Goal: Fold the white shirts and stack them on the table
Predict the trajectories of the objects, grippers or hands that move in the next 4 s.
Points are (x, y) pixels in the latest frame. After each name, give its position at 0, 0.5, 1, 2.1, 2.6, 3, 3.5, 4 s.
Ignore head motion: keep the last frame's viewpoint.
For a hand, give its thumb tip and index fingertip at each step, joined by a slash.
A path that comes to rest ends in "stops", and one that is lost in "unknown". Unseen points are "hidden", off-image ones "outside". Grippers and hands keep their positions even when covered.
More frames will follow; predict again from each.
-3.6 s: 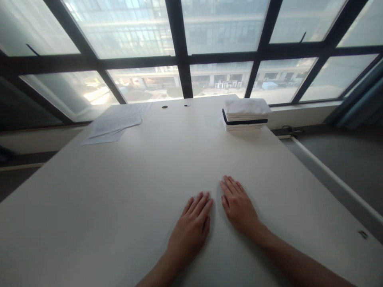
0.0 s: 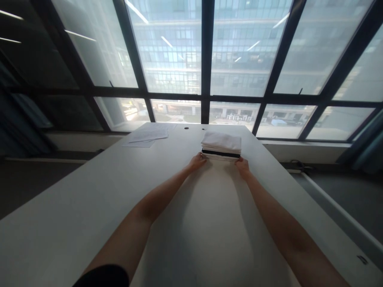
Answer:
dark navy garment: (221, 154) (165, 167) (121, 172) (133, 160) (133, 160) (115, 166) (84, 178) (84, 181)
white shirt: (221, 143) (164, 153) (117, 156) (105, 157) (78, 193) (76, 191) (90, 196) (92, 199)
left hand: (206, 161)/(206, 154) (149, 174)/(148, 171) (99, 177)/(97, 175) (96, 170)/(101, 166) (63, 203)/(66, 193) (92, 207)/(90, 186) (72, 203)/(77, 187) (81, 208)/(82, 190)
right hand: (234, 161)/(233, 158) (183, 177)/(179, 169) (137, 186)/(140, 170) (134, 177)/(135, 169) (140, 165)/(143, 160) unknown

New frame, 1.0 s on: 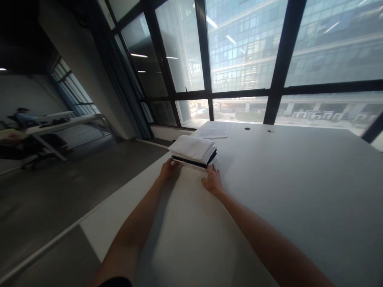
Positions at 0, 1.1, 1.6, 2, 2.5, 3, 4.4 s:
dark navy garment: (193, 162) (202, 153) (202, 153) (190, 157) (172, 162) (171, 164) (213, 153)
white shirt: (192, 148) (185, 148) (169, 173) (166, 171) (173, 178) (174, 181) (192, 179)
left hand: (178, 162)/(176, 160) (177, 157)/(180, 154) (161, 177)/(162, 170) (174, 185)/(174, 168) (165, 179)/(168, 167) (169, 183)/(170, 170) (201, 159)/(197, 146)
right hand: (204, 178)/(206, 164) (202, 170)/(202, 162) (206, 159)/(208, 155) unknown

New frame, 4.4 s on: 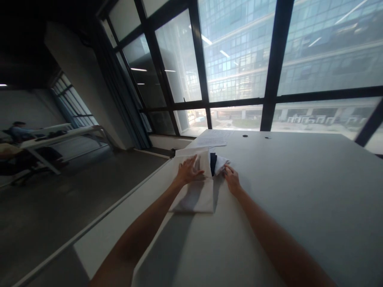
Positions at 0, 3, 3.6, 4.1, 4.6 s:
white shirt: (221, 165) (303, 216) stops
dark navy garment: (213, 163) hidden (168, 173) stops
white shirt: (193, 191) (176, 197) stops
white shirt: hidden (213, 161) (199, 150) (181, 136) (186, 210)
right hand: (226, 168)/(224, 165) (293, 196)/(288, 189) stops

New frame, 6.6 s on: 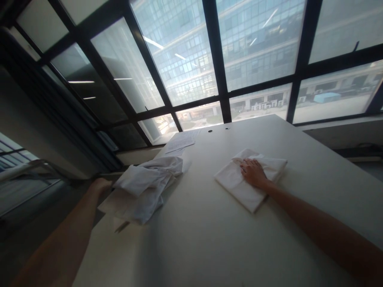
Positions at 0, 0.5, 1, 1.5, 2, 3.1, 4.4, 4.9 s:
white shirt: (251, 179) (250, 191) (255, 197) (260, 210) (260, 209) (256, 201) (259, 176) (265, 204)
white shirt: (147, 160) (143, 174) stops
right hand: (241, 169)/(240, 165) (243, 185)/(233, 180) (270, 172)/(261, 170) (274, 177)/(267, 177) (272, 171)/(271, 166) (265, 168)/(261, 166) unknown

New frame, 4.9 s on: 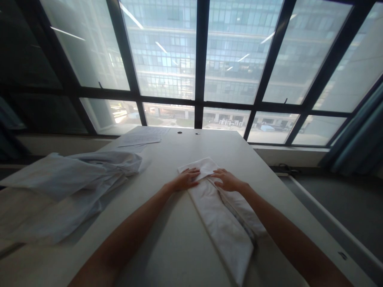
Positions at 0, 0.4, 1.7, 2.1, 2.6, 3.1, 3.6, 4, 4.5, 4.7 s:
white shirt: (220, 209) (209, 220) (206, 205) (208, 192) (206, 186) (207, 186) (219, 185) (216, 186) (211, 185) (205, 184)
left hand: (198, 184)/(201, 174) (193, 174)/(191, 168) (198, 184)/(196, 176) (201, 180)/(202, 173) (205, 181)/(200, 173) (204, 181)/(201, 172) (205, 181)/(202, 171) (204, 180)/(203, 177) (187, 167)/(191, 162) (174, 170)/(178, 169)
right hand: (214, 184)/(209, 178) (212, 188)/(214, 183) (203, 181)/(207, 173) (210, 168)/(211, 163) (204, 176)/(209, 175) (213, 172)/(209, 167) (248, 180)/(245, 181) (223, 182)/(225, 175) stops

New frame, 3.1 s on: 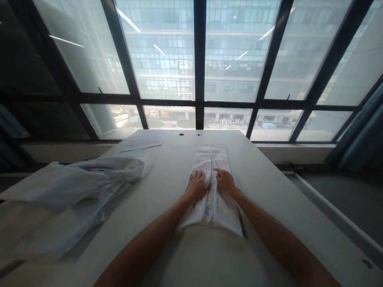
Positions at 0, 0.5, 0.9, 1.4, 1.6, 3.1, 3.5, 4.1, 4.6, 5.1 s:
white shirt: (212, 187) (225, 186) (221, 187) (217, 187) (211, 185) (227, 180) (228, 181) (229, 182) (230, 178) (219, 181)
left hand: (209, 182)/(205, 173) (210, 182)/(206, 172) (209, 182)/(209, 179) (191, 169)/(195, 163) (178, 173)/(182, 171) (199, 176)/(200, 171) (199, 177)/(200, 171) (199, 175)/(199, 166) (202, 179)/(207, 182) (162, 158)/(159, 153)
right hand: (218, 173)/(214, 168) (255, 180)/(252, 181) (229, 183)/(230, 175) (228, 185)/(231, 176) (229, 185)/(231, 176) (251, 174)/(248, 170) unknown

